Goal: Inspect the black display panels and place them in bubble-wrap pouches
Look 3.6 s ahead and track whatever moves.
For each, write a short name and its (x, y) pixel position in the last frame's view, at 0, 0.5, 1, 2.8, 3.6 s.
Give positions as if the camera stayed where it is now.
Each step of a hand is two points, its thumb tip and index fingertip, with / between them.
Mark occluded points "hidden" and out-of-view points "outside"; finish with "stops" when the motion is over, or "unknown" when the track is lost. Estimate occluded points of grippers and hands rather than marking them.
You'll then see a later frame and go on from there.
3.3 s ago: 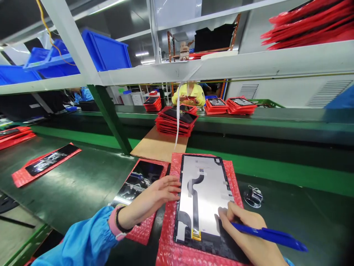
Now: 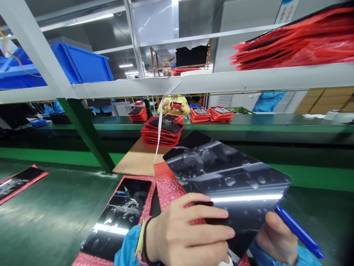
blue pen: (298, 231) (275, 220) (257, 211) (310, 250) (281, 234)
black display panel: (227, 188) (245, 191) (180, 159) (190, 189) (192, 202)
left hand: (228, 257)/(229, 252) (172, 163)/(173, 169) (139, 172)/(144, 173) (141, 157)/(142, 163) (141, 169)/(151, 178)

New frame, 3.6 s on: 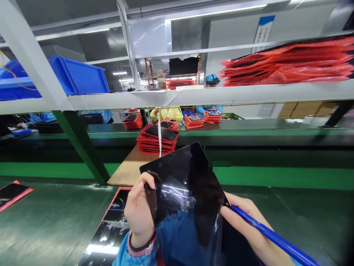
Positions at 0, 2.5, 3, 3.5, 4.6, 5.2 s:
blue pen: (271, 235) hidden (253, 184) hidden (208, 175) (252, 192)
black display panel: (191, 211) hidden (160, 232) (131, 232) (181, 218) (115, 235)
red bubble-wrap pouch: (156, 240) (156, 240) (156, 240) (156, 240) (187, 223) (118, 242)

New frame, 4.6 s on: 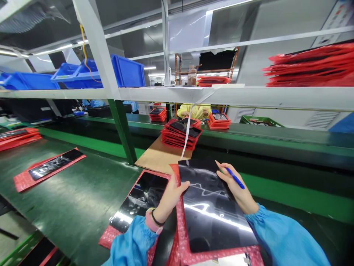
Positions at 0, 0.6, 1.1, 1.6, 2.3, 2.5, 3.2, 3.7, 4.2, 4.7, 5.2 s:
blue pen: (235, 178) (287, 210) (285, 225) (332, 253) (220, 176) (215, 176) (212, 181) (215, 178) (227, 174) (313, 191) (290, 208)
black display panel: (211, 205) (145, 205) (147, 206) (149, 208) (158, 202) stops
red bubble-wrap pouch: (209, 214) (144, 211) (145, 213) (146, 214) (153, 214) stops
black display panel: hidden (221, 231) (221, 231) (221, 231) (221, 231) (221, 231) (221, 231) (221, 231) (224, 237) (234, 229) (229, 221)
left hand: (189, 180)/(185, 168) (142, 183)/(143, 173) unknown
right hand: (217, 170)/(222, 168) (265, 195)/(270, 190) (263, 207)/(257, 203) (295, 216)/(278, 214) (198, 175)/(201, 179) (194, 177)/(194, 176) (193, 180)/(192, 179) (195, 179)/(195, 175) (206, 168)/(203, 168) (271, 166)/(259, 166) (251, 208)/(239, 191)

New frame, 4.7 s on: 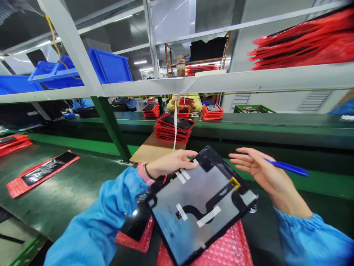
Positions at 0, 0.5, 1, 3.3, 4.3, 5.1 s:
blue pen: (285, 167) (263, 185) (274, 195) (291, 216) (256, 201) (290, 215)
black display panel: (199, 205) (199, 200) (215, 140) (240, 155) (198, 144) (198, 161)
left hand: (202, 168)/(207, 163) (224, 172)/(226, 155) (187, 146)/(185, 132) (187, 148)/(186, 153) (162, 147)/(163, 146) (158, 148)/(159, 152)
right hand: (249, 149)/(240, 150) (229, 188)/(221, 175) (236, 170)/(239, 157) (262, 189)/(254, 169) (224, 182)/(225, 161) (239, 183)/(227, 201)

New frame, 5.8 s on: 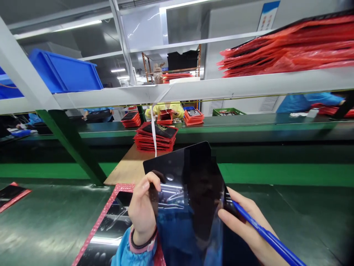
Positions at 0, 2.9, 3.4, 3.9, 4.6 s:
blue pen: (265, 233) hidden hidden hidden (233, 214)
black display panel: (191, 207) (176, 206) (191, 211) (194, 218) (187, 257)
red bubble-wrap pouch: (159, 255) (159, 255) (159, 255) (159, 255) outside
left hand: (147, 181)/(157, 195) (184, 221)/(177, 168) (170, 181)/(175, 162) (168, 172)/(174, 162) (159, 232)/(158, 226)

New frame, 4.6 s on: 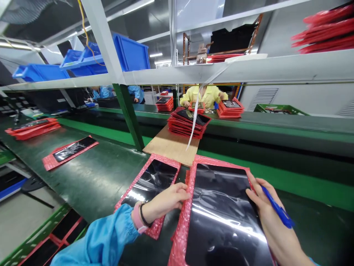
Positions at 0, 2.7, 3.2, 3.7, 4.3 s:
blue pen: (275, 206) hidden (251, 176) (213, 162) outside
black display panel: (224, 216) (157, 185) stops
red bubble-wrap pouch: (218, 218) (154, 192) stops
stack of display panels on red pouches: hidden hidden (223, 215) (235, 223) (239, 234)

